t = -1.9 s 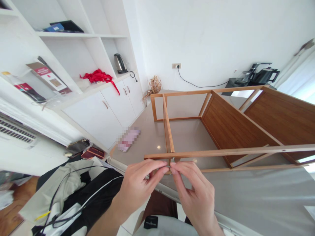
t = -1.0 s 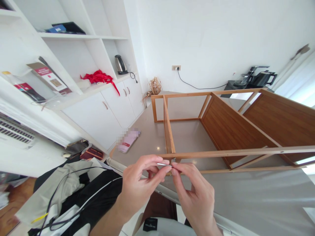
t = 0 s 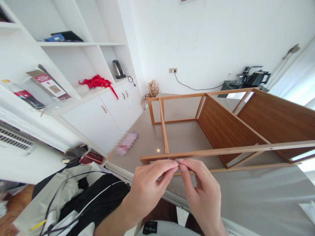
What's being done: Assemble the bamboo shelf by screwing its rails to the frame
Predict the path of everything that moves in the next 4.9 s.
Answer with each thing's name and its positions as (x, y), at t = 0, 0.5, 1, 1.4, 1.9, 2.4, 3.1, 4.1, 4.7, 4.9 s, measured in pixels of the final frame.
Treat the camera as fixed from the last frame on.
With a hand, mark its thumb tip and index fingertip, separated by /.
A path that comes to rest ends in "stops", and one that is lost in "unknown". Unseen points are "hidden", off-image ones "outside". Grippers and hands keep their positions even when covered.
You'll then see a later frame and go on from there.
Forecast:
small silver hex key: (178, 163) (172, 166) (173, 169) (164, 173) (163, 171) (162, 170) (161, 168) (160, 165) (176, 164) (183, 170)
left hand: (172, 170)/(178, 167) (172, 176)/(176, 171) (175, 172)/(180, 170) (164, 180)/(170, 175) (162, 179)/(169, 176) (157, 173)/(160, 170) (156, 171)/(158, 168) (154, 167)/(154, 166) (171, 170)/(173, 168) (175, 174)/(181, 172)
right hand: (183, 167)/(178, 163) (181, 171)/(177, 167) (181, 172)/(176, 170) (175, 182)/(170, 179) (174, 179)/(165, 169) (174, 175)/(165, 170) (171, 172)/(163, 167) (170, 170)/(163, 167) (181, 172)/(178, 162) (187, 175)/(184, 165)

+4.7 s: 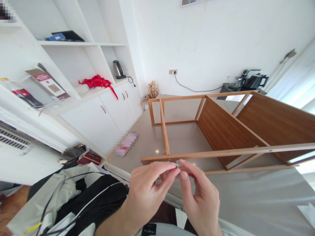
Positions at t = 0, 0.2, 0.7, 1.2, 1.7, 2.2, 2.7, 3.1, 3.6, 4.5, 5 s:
small silver hex key: (178, 166) (184, 172) (180, 175) (176, 178) (177, 168) (177, 165) (177, 165) (177, 165) (179, 164) (180, 167) (178, 169)
left hand: (173, 171)/(174, 170) (176, 176)/(183, 173) (174, 183)/(181, 184) (168, 179)/(175, 176) (169, 174)/(173, 169) (170, 172)/(174, 167) stops
right hand: (182, 174)/(179, 163) (188, 177)/(186, 166) (187, 185)/(179, 182) (187, 184)/(179, 181) (186, 171)/(182, 168) (185, 168)/(180, 164) (185, 166)/(181, 162) (185, 168)/(181, 164) (187, 166)/(183, 162) (187, 169)/(185, 166) (184, 172)/(182, 171)

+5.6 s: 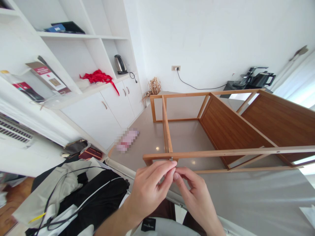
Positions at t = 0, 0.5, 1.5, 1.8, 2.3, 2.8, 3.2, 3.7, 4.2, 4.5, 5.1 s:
small silver hex key: (176, 170) (176, 172) (183, 165) (183, 164) (183, 165) (183, 164) (182, 164) (182, 164) (182, 166) (178, 168) (173, 169)
right hand: (174, 175)/(169, 173) (178, 177)/(174, 174) (191, 165)/(188, 161) (191, 166)/(188, 162) (190, 167)/(187, 163) (191, 166)/(187, 162) (190, 164)/(187, 161) (190, 165)/(187, 161) (190, 168)/(187, 166) (180, 172)/(177, 171) (169, 175)/(162, 170)

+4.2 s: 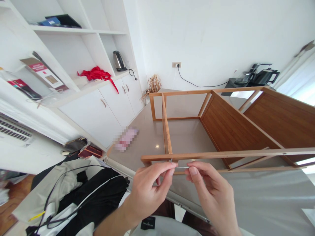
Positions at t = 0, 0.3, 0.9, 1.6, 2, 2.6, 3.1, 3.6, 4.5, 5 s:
small silver hex key: (182, 168) (177, 170) (172, 171) (181, 170) (183, 167) (182, 165) (182, 167) (182, 166) (182, 164) (178, 169)
right hand: (190, 171)/(187, 167) (180, 173)/(176, 173) (168, 177)/(161, 171) (189, 174)/(186, 170) (192, 169)/(188, 165) (191, 165)/(187, 163) (190, 169)/(187, 167) (191, 167)/(188, 166) (192, 165)/(188, 164) (183, 173)/(179, 173)

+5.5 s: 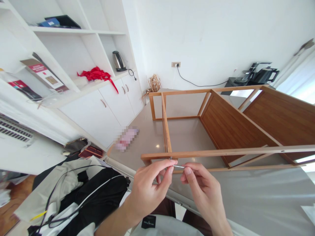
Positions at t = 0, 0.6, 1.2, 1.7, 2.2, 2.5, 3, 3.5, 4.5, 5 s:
right hand: (185, 169)/(182, 170) (181, 172)/(178, 174) (182, 172)/(178, 173) (182, 173)/(179, 173) (190, 173)/(186, 169) (192, 166)/(188, 162) (189, 164)/(185, 160) (189, 164)/(185, 160) (188, 163)/(183, 160) (185, 160)/(179, 158)

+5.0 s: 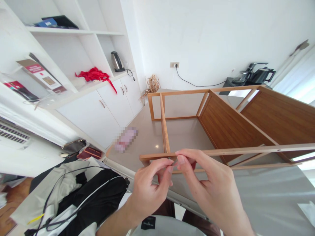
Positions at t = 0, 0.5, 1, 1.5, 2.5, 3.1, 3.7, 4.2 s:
small silver hex key: (175, 163) (172, 163) (173, 163) (175, 163) (171, 171) (252, 200) (247, 217) (304, 174)
left hand: (169, 169)/(173, 164) (168, 169)/(173, 165) (168, 169)/(172, 164) (168, 168)/(172, 164) (172, 177)/(175, 174) (163, 184)/(162, 178) (169, 159)/(167, 153) (167, 159)/(161, 144)
right hand: (183, 160)/(177, 159) (179, 163)/(174, 162) (180, 162)/(175, 163) (182, 161)/(177, 162) (177, 177)/(171, 177) (262, 217)/(245, 204) (259, 231)/(240, 214) outside/(298, 174)

